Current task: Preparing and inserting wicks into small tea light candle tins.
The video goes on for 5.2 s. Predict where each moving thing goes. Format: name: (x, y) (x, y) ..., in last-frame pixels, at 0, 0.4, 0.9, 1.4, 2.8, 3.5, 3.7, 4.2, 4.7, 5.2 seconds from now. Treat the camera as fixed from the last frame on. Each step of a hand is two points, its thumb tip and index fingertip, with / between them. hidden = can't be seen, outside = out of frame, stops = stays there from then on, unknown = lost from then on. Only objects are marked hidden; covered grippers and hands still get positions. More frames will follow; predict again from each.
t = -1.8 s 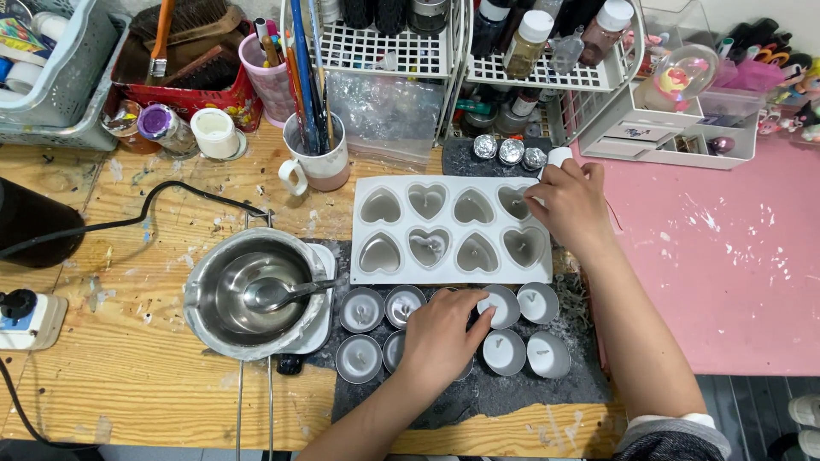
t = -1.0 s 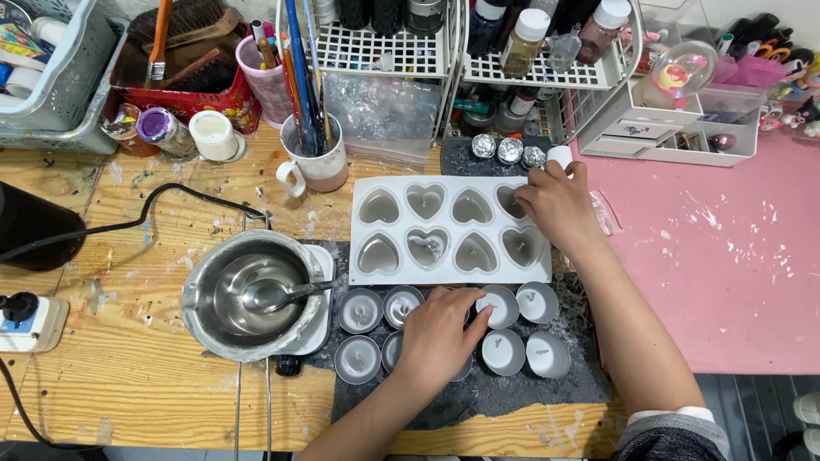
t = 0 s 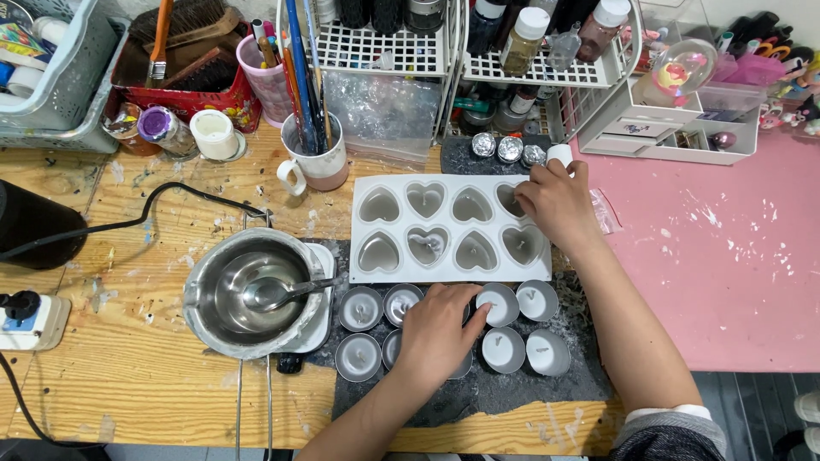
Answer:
short candle wick with metal tab: hidden hidden hidden hidden hidden (586, 331) (571, 337) (567, 351) stops
left hand: (487, 307)/(477, 290) (486, 308)/(476, 291) (487, 308)/(478, 291) (490, 313)/(481, 294) (536, 350)/(537, 325) (580, 361)/(592, 326) (560, 357)/(572, 339) (560, 365)/(555, 349) stops
right hand: (522, 202)/(522, 197) (521, 202)/(522, 197) (530, 206)/(530, 197) (594, 282)/(599, 273) (568, 322)/(570, 311) (590, 331)/(596, 320) (574, 339)/(578, 328) (571, 355)/(577, 350) stops

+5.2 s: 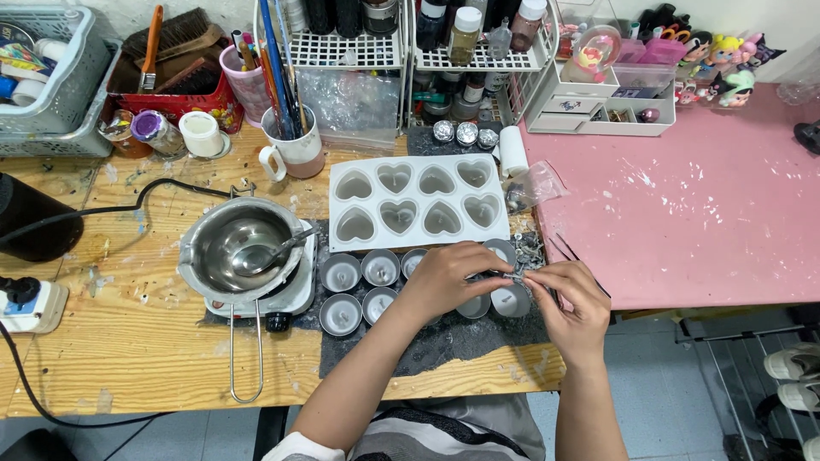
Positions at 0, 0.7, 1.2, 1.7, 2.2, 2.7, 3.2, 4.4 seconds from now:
short candle wick with metal tab: (516, 277) (514, 264) (447, 179) (438, 178) stops
left hand: (508, 286)/(507, 269) (467, 295)/(460, 264) (432, 270)/(428, 259) (433, 271)/(424, 253) stops
right hand: (527, 280)/(530, 272) (523, 270)/(523, 263) (456, 182)/(458, 178) (444, 180)/(443, 176) (443, 182)/(445, 178) (442, 182)/(444, 179) (445, 181)/(445, 180) (451, 179)/(444, 169)

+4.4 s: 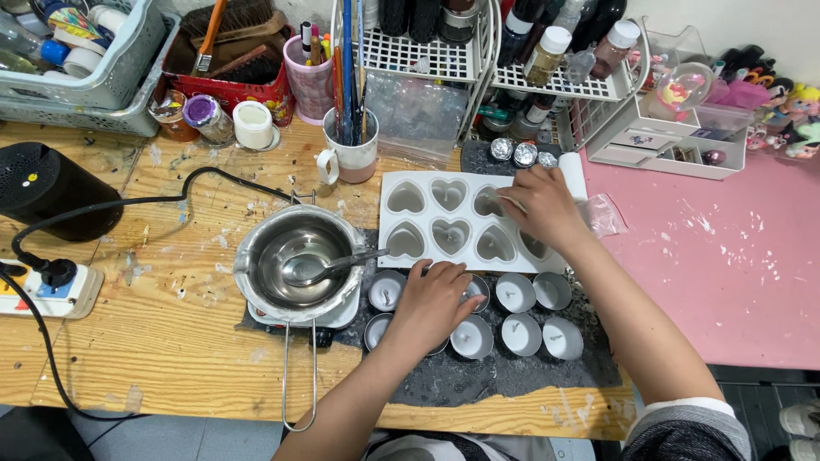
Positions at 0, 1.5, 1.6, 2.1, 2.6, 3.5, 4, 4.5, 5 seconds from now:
short candle wick with metal tab: hidden (558, 350) (551, 351) (531, 350) (602, 341) (416, 237) (398, 239) stops
left hand: (480, 301)/(467, 278) (573, 379)/(573, 350) (560, 377)/(563, 353) (532, 377)/(536, 349) (530, 362)/(531, 340) (432, 341)/(435, 330) stops
right hand: (505, 207)/(500, 196) (572, 361)/(578, 358) (565, 360)/(572, 357) (545, 366)/(552, 359) (619, 358)/(631, 353) (429, 242)/(423, 233) (397, 243)/(397, 234) stops

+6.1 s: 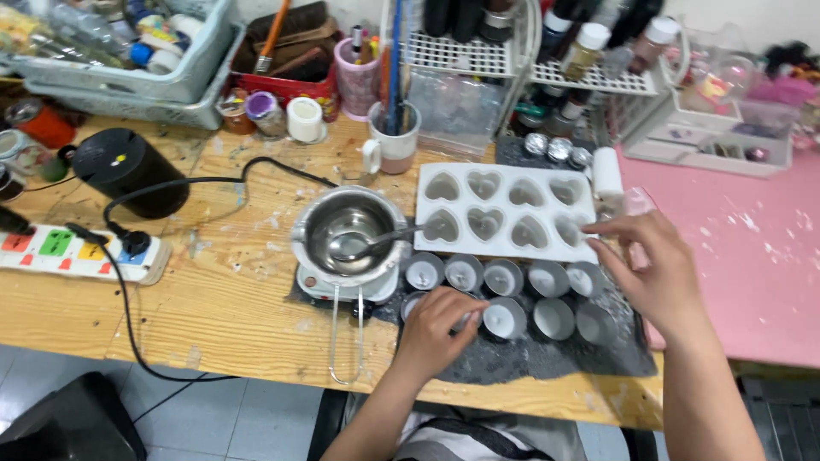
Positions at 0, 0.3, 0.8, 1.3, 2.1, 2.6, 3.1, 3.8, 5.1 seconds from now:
short candle wick with metal tab: hidden hidden hidden (629, 306) (618, 307) (571, 295) (510, 203) (439, 176) (441, 177)
left hand: (478, 314)/(482, 306) (524, 324)/(528, 308) (609, 321)/(604, 301) (632, 320)/(645, 299) (605, 323)/(611, 313) (563, 300)/(556, 290) (509, 277)/(494, 247) (496, 273)/(479, 248) (495, 270)/(476, 245)
right hand: (586, 247)/(589, 229) (641, 316)/(646, 301) (618, 307)/(628, 297) (627, 323)/(634, 309) (611, 327)/(626, 306) (577, 302)/(583, 291) (516, 209)/(519, 199) (446, 178)/(446, 173) (448, 180)/(449, 176)

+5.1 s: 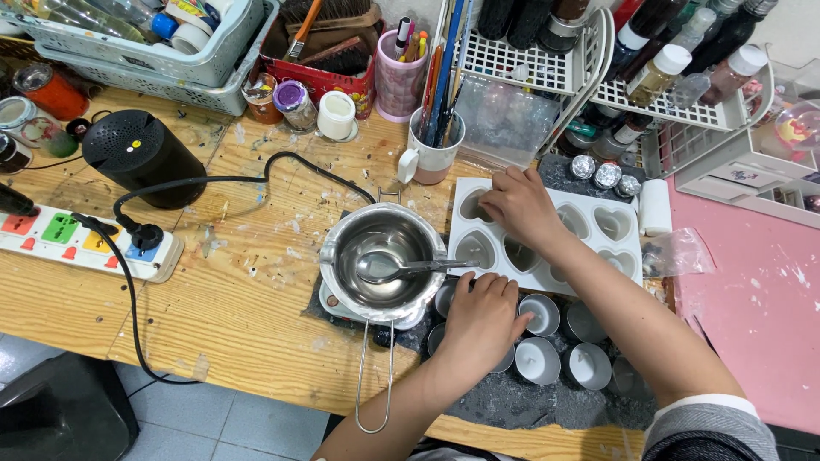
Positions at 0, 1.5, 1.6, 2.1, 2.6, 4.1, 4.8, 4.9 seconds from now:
left hand: (528, 317)/(510, 287) (529, 318)/(511, 289) (528, 319)/(511, 289) (517, 306)/(495, 264) stops
right hand: (486, 210)/(487, 206) (559, 220)/(557, 211) (583, 236)/(578, 224) (549, 280)/(537, 258) (541, 278)/(528, 254) (537, 222)/(526, 206) (541, 228)/(526, 217) (543, 223)/(525, 210)

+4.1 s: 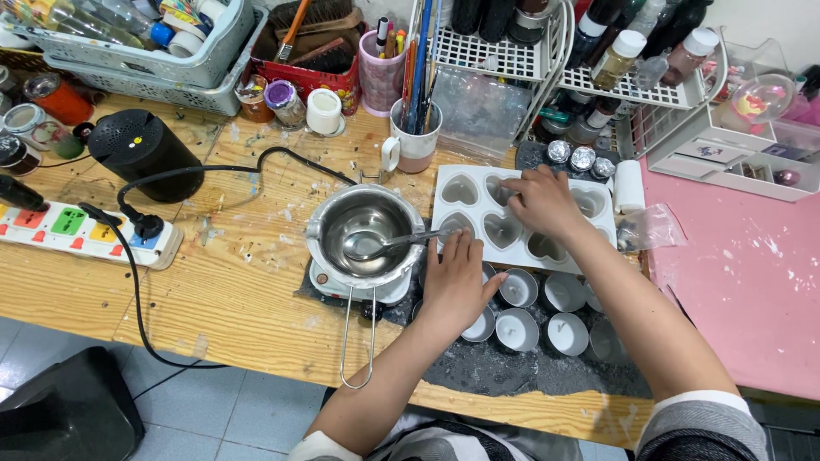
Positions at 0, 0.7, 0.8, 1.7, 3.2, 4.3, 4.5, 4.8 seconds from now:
right hand: (516, 200)/(505, 187) (519, 206)/(505, 196) (520, 200)/(504, 189) (480, 200)/(467, 187) (570, 264)/(551, 247) (558, 217)/(546, 208) (559, 218)/(547, 209) (602, 214)/(588, 201)

